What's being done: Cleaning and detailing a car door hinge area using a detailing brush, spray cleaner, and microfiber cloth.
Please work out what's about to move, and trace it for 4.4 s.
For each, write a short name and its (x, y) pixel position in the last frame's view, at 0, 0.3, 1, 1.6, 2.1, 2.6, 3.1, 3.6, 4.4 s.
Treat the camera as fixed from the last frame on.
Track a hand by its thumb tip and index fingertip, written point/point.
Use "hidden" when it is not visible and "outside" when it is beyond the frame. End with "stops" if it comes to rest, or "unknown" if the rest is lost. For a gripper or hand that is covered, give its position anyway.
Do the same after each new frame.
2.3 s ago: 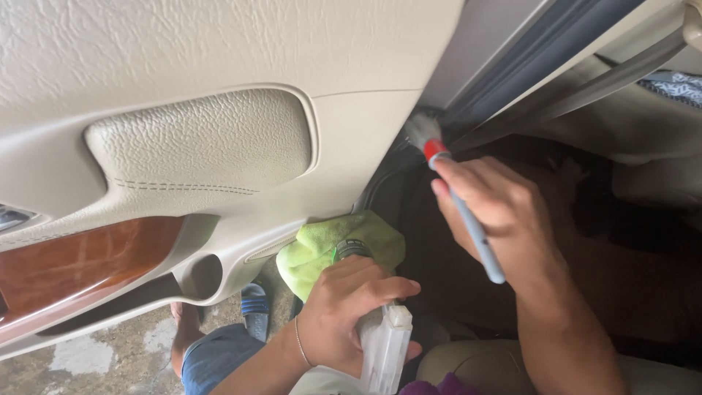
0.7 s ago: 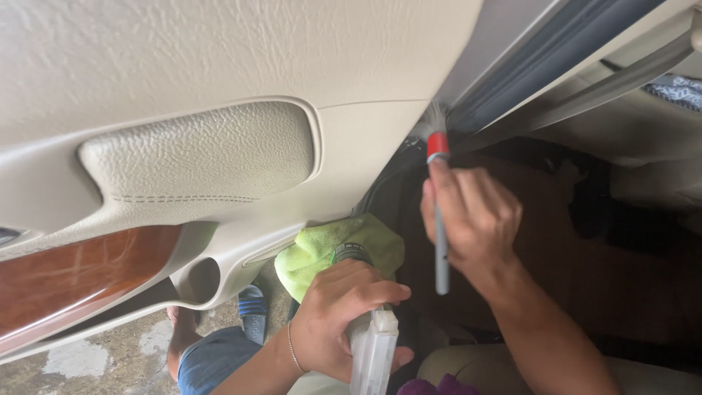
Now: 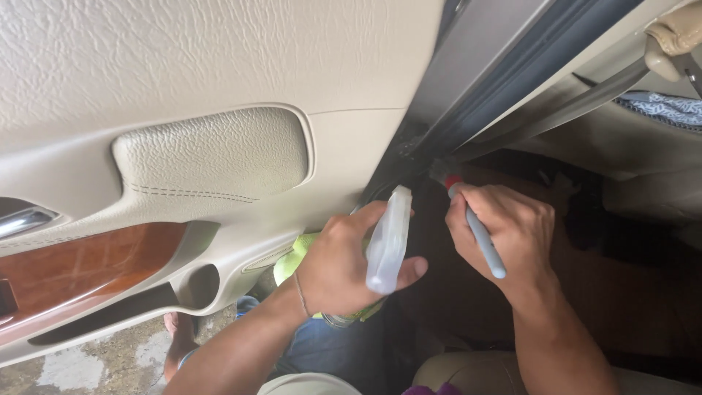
grey detailing brush with red collar: (469, 217) (466, 220) (443, 211) (473, 250) (520, 276) (507, 281) (480, 220) (463, 245) (407, 217)
spray bottle of green cleaner: (373, 263) (383, 249) (383, 282) (363, 300) (399, 278) (399, 304) (385, 343) (410, 302) (396, 262)
left hand: (421, 266)/(409, 218) (430, 246)/(405, 223) (419, 313)/(429, 247) (396, 334)/(414, 266) (433, 308)/(423, 257) (432, 335)/(421, 272) (423, 377)/(426, 297) (441, 329)/(420, 249) (186, 389)/(197, 369)
right hand: (467, 192)/(462, 204) (458, 193)/(451, 202) (432, 195)/(433, 174) (461, 244)/(457, 221) (507, 277)/(497, 250) (506, 289)/(481, 253) (466, 207)/(447, 180) (457, 240)/(417, 236) (432, 233)/(406, 236)

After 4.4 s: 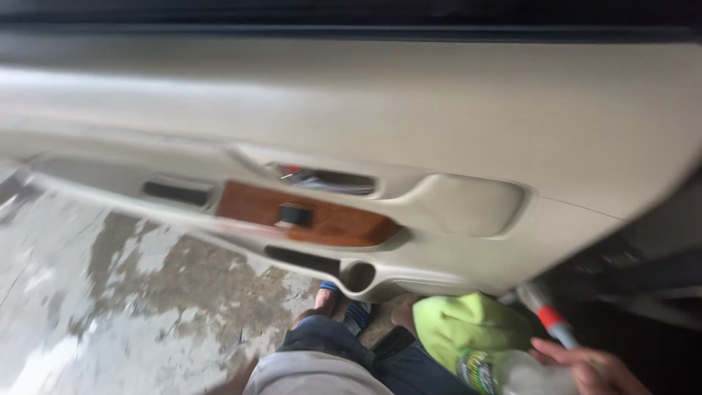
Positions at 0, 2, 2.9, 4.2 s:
grey detailing brush with red collar: (559, 332) outside outside outside
spray bottle of green cleaner: (516, 373) hidden (489, 379) (482, 363)
right hand: (581, 370)/(545, 350) outside/(525, 389) outside/(594, 365) (690, 385)/(648, 351)

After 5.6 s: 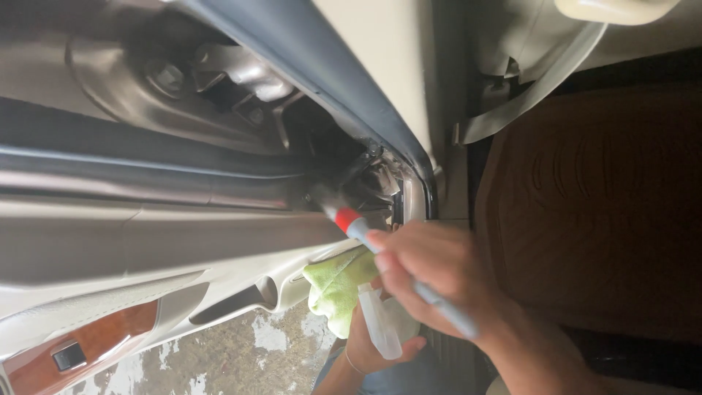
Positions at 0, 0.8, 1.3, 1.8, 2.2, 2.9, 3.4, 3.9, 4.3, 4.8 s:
grey detailing brush with red collar: (395, 263) (418, 243) (422, 237) (423, 220) (419, 221) (433, 226) (415, 226) (428, 228) (452, 246) (402, 237)
spray bottle of green cleaner: (388, 318) (374, 301) (371, 303) (373, 301) (377, 301) (378, 302) (378, 304) (377, 304) (381, 302) (374, 304)
left hand: (422, 340)/(394, 279) (406, 323)/(359, 255) (394, 323)/(358, 264) (394, 317)/(359, 262) (397, 318)/(364, 263) (400, 320)/(364, 265) stops
right hand: (389, 254)/(385, 262) (412, 237)/(394, 224) (407, 224)/(399, 230) (406, 215)/(391, 204) (408, 212)/(394, 207) (437, 206)/(408, 208) (407, 216)/(395, 215) (416, 214)/(397, 218) (449, 225)/(413, 231) (412, 253)/(395, 233)

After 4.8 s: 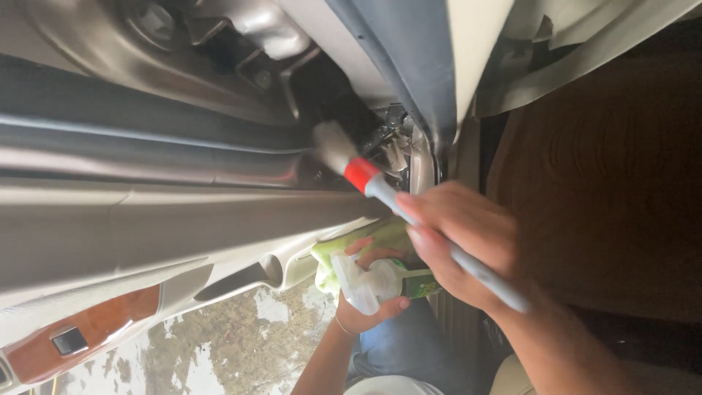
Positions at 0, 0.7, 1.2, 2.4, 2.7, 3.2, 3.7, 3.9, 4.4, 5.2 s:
grey detailing brush with red collar: (419, 217) (406, 225) (398, 211) (385, 226) (305, 190) (339, 189) (415, 234) (456, 206) (431, 204) (365, 195)
spray bottle of green cleaner: (380, 283) (374, 281) (375, 281) (388, 275) (389, 273) (386, 274) (397, 288) (392, 252) (371, 236) (412, 305)
left hand: (408, 303)/(373, 244) (405, 301)/(375, 244) (405, 302)/(375, 247) (412, 295)/(367, 235) (419, 295)/(373, 235) (419, 297)/(374, 237) (431, 317)/(378, 223) (432, 291)/(376, 200) (416, 288)/(364, 190) (438, 331)/(408, 257)
right hand: (431, 235)/(410, 212) (393, 229)/(384, 206) (418, 250)/(393, 207) (401, 260)/(370, 212) (314, 234)/(291, 184) (340, 213)/(326, 175) (431, 268)/(413, 225) (493, 236)/(464, 191) (463, 243)/(440, 193) (381, 213)/(363, 182)

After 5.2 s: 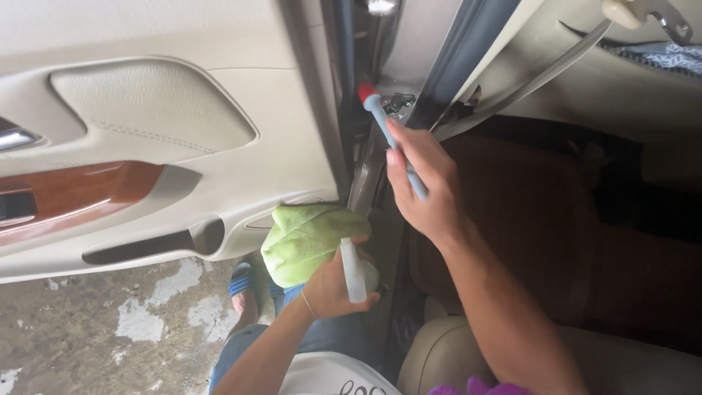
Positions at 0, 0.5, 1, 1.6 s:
grey detailing brush with red collar: (388, 132) (459, 203) (417, 200) (370, 231)
spray bottle of green cleaner: (359, 273) (338, 248) (313, 272) (240, 263)
left hand: (378, 297)/(362, 232) (358, 264)/(333, 208) (320, 285)/(292, 222) (260, 284)/(221, 215)
right hand: (395, 149)/(391, 121) (479, 211)/(454, 194) (432, 202)/(412, 198) (378, 232)/(366, 234)

